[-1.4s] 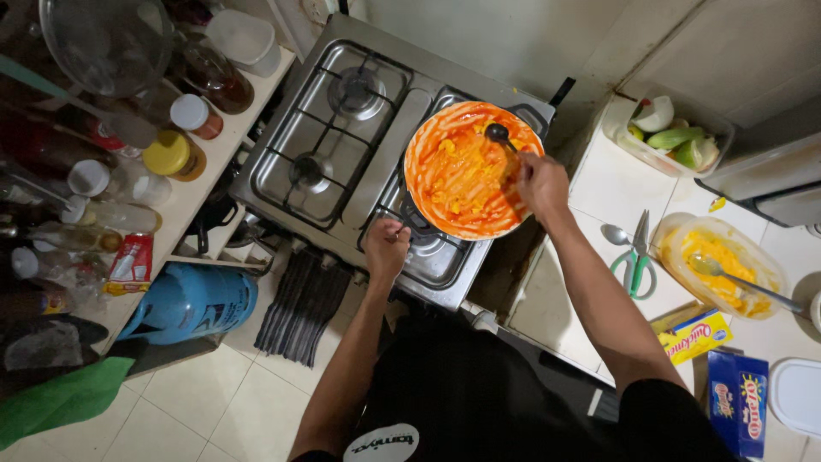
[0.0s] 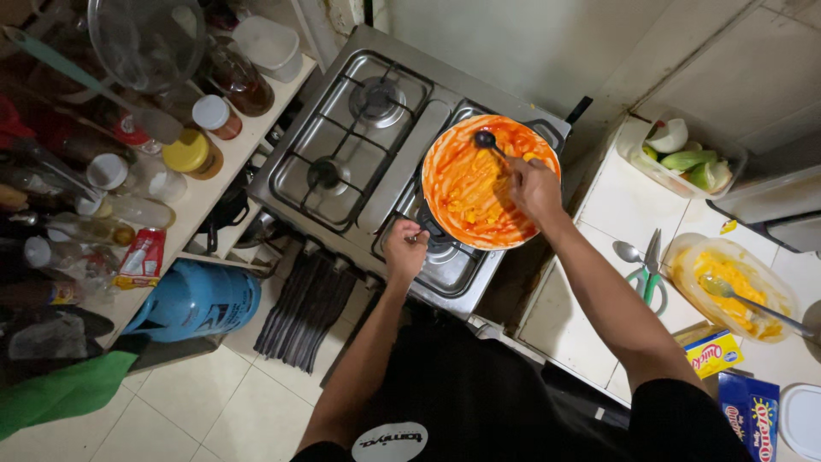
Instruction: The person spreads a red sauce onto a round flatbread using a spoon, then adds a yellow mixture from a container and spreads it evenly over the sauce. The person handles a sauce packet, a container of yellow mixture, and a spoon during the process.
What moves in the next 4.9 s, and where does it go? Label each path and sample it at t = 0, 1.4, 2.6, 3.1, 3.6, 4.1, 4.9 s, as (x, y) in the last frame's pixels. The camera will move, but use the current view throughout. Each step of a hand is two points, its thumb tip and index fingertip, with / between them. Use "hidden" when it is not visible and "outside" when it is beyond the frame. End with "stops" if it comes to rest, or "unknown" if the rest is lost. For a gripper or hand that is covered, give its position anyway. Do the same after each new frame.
small black spoon: (495, 149) (465, 150) (463, 143) (474, 143) (458, 182) (451, 156) (444, 159)
right hand: (519, 174)/(513, 156) (488, 174)/(477, 159) (482, 168)/(473, 150) (493, 168)/(489, 160) (487, 201)/(478, 193) (482, 165)/(473, 159) (466, 174)/(460, 162)

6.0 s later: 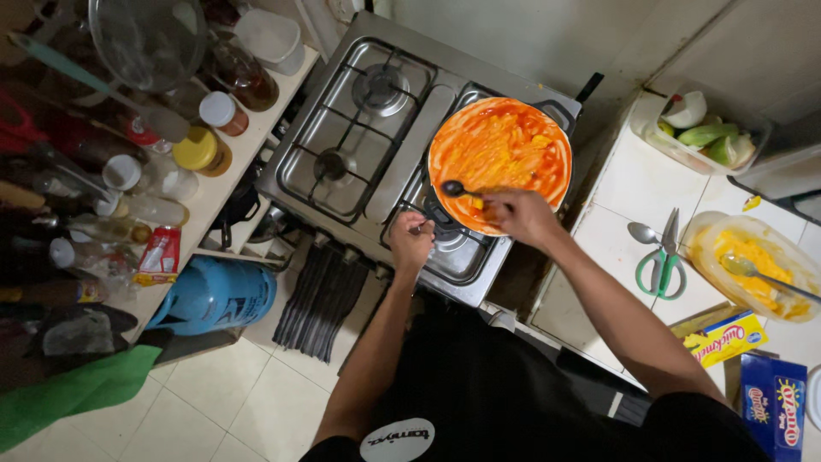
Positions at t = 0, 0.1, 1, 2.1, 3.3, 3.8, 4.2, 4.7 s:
small black spoon: (467, 193) (509, 164) (534, 176) (516, 205) (527, 209) (554, 204) (560, 201) (560, 223)
right hand: (501, 210)/(490, 197) (532, 189)/(519, 187) (553, 196)/(547, 185) (544, 231)/(538, 223) (552, 236)/(546, 221) (570, 234)/(565, 219) (584, 231)/(575, 215) (592, 244)/(581, 232)

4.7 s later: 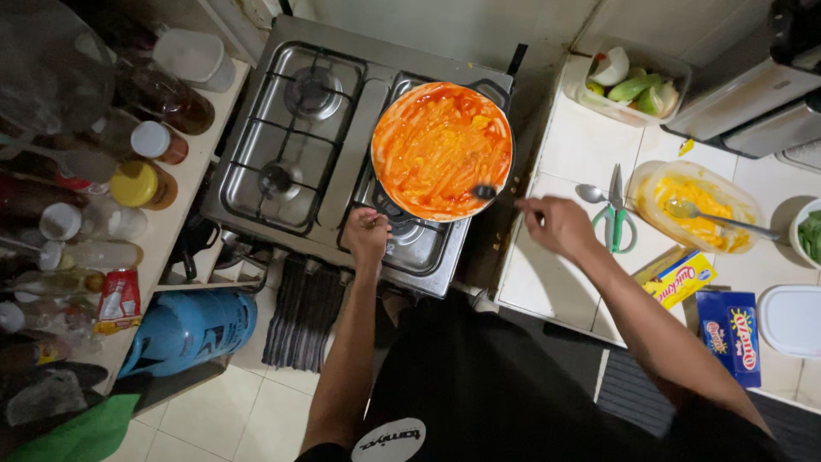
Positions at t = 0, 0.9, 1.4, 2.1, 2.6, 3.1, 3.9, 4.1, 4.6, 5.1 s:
small black spoon: (499, 196) (496, 123) (492, 116) (478, 100) (497, 116) (502, 110) (452, 106) (415, 115) (409, 155) (417, 185)
right hand: (532, 212)/(521, 201) (518, 142)/(512, 131) (513, 140)/(507, 128) (502, 118)/(495, 108) (520, 122)/(512, 115) (524, 124)/(516, 115) (473, 119)/(469, 111) (442, 129)/(432, 119) (432, 172)/(430, 174) (445, 194)/(437, 193)

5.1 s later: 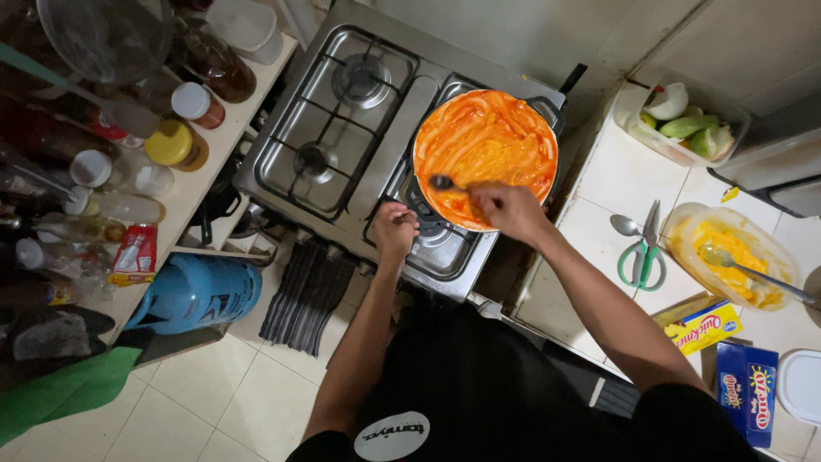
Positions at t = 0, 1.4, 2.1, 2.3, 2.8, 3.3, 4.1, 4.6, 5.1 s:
small black spoon: (455, 186) (521, 171) (490, 207) (503, 217) (463, 205) (502, 164) (552, 158) (564, 144) (584, 156)
left hand: (412, 213)/(405, 208) (416, 214)/(408, 209) (415, 215)/(407, 209) (416, 215)/(407, 209) (415, 213)/(408, 208) (416, 214)/(408, 208) (424, 216)/(415, 208) stops
right hand: (483, 200)/(475, 197) (547, 196)/(534, 178) (521, 219)/(511, 211) (535, 230)/(522, 222) (490, 213)/(480, 206) (520, 191)/(518, 187) (554, 195)/(556, 178) (580, 169)/(579, 156) (601, 178)/(597, 165)

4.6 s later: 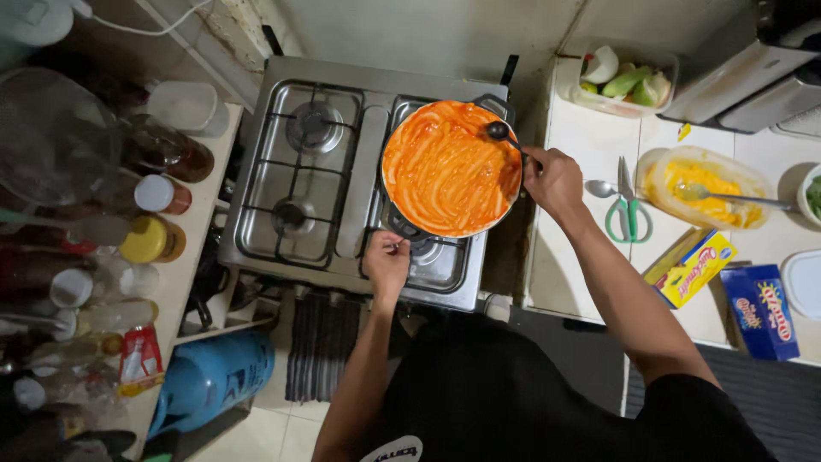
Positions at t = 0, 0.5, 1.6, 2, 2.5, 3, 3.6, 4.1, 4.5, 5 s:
small black spoon: (509, 140) (532, 145) (526, 185) (524, 193) (514, 211) (521, 179) (454, 227) (456, 227) (499, 151) (484, 129)
right hand: (531, 158)/(526, 147) (553, 160)/(546, 150) (554, 204)/(545, 196) (550, 205)/(542, 198) (544, 220)/(534, 213) (543, 198)/(536, 186) (484, 237)/(473, 224) (488, 246)/(477, 235) (526, 167)/(520, 157) (511, 144)/(500, 134)

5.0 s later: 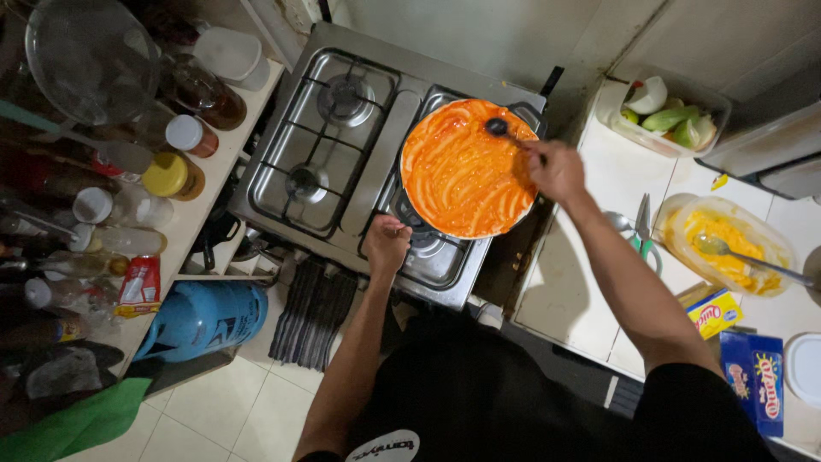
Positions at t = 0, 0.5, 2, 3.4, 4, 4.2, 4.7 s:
small black spoon: (509, 136) (495, 128) (450, 225) (428, 183) (434, 195) (425, 190) (442, 163)
right hand: (533, 156)/(524, 144) (528, 138)/(520, 127) (477, 240)/(467, 228) (457, 190)/(450, 183) (468, 201)/(456, 193) (463, 193)/(449, 186) (470, 172)/(463, 164)

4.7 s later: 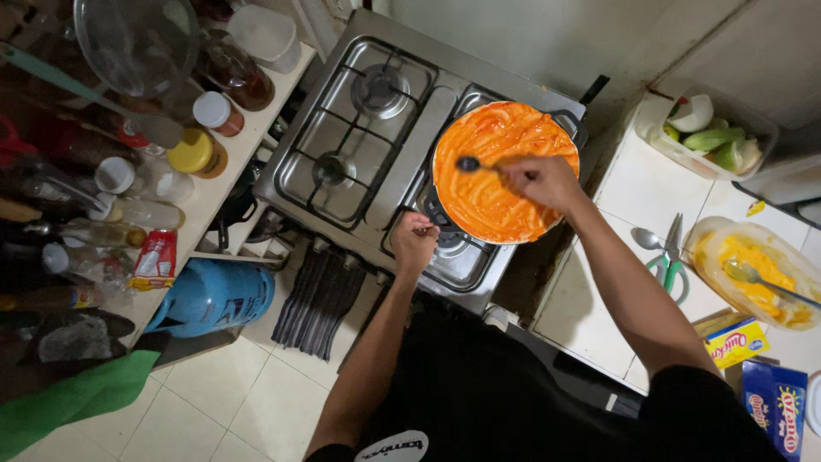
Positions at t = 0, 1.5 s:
small black spoon: (484, 167) (465, 177)
right hand: (513, 179)/(506, 169) (501, 194)/(497, 190)

